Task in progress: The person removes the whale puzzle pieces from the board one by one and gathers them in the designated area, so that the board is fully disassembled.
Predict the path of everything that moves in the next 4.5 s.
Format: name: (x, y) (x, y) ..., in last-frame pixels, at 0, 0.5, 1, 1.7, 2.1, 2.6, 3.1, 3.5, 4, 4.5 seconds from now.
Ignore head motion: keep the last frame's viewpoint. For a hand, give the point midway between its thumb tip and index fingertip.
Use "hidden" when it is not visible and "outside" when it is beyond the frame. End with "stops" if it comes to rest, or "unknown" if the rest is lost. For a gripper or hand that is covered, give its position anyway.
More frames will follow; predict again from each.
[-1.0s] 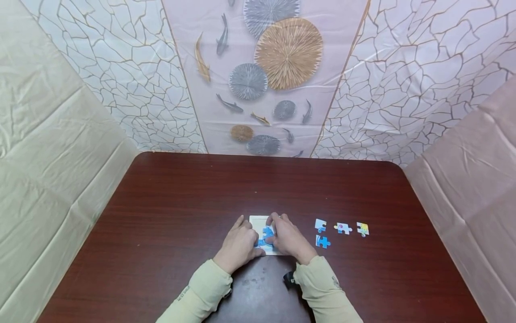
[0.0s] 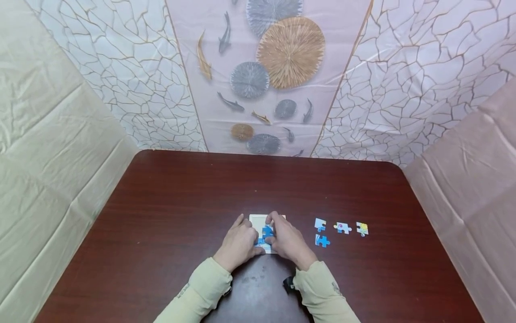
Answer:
blue center puzzle piece: (268, 231) (272, 233) (345, 239) (350, 246) stops
right hand: (271, 230) (278, 226) (350, 230) (355, 239) (354, 241) (354, 241) (354, 241) (347, 229) (299, 226) (282, 227)

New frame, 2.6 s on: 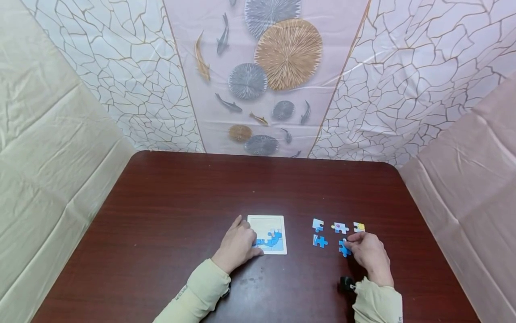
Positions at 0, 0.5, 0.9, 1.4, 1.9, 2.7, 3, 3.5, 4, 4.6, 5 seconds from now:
right hand: (351, 241) (351, 241) (344, 229) (297, 226) (280, 227) (279, 231) (279, 231) (279, 232) (281, 233) stops

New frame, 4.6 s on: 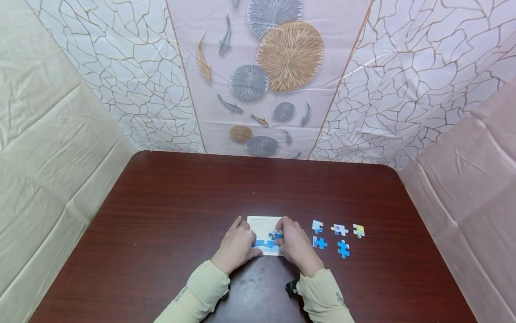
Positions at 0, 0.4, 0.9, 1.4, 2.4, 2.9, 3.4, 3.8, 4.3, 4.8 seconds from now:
lavender and blue whale-tail puzzle piece: (277, 235) (277, 236) (277, 236) (277, 236) (353, 234) (365, 245) (365, 249) stops
right hand: (281, 234) (281, 237) (281, 239) (282, 237) (353, 231) (371, 245) (371, 249) stops

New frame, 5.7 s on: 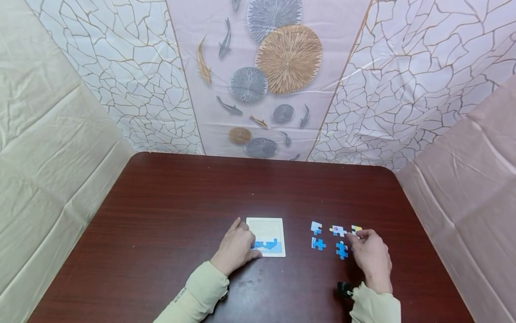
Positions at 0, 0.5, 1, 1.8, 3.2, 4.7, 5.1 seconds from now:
right hand: (357, 234) (320, 222) (287, 228) (259, 237) stops

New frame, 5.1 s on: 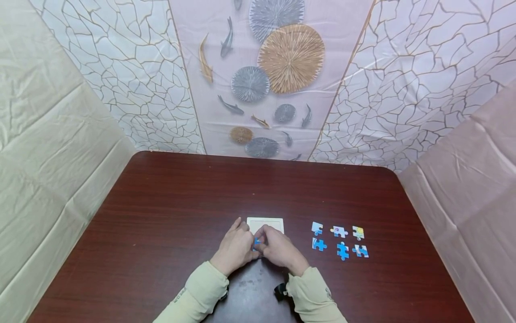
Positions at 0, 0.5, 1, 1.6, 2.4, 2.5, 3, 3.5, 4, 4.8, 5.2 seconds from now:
blue corner puzzle piece: (258, 241) (260, 239) (272, 235) (318, 255) (321, 266) stops
right hand: (262, 240) (265, 234) (277, 228) (319, 247) (326, 260) (326, 260) (326, 261) (326, 262) (326, 262) (276, 239) (268, 237)

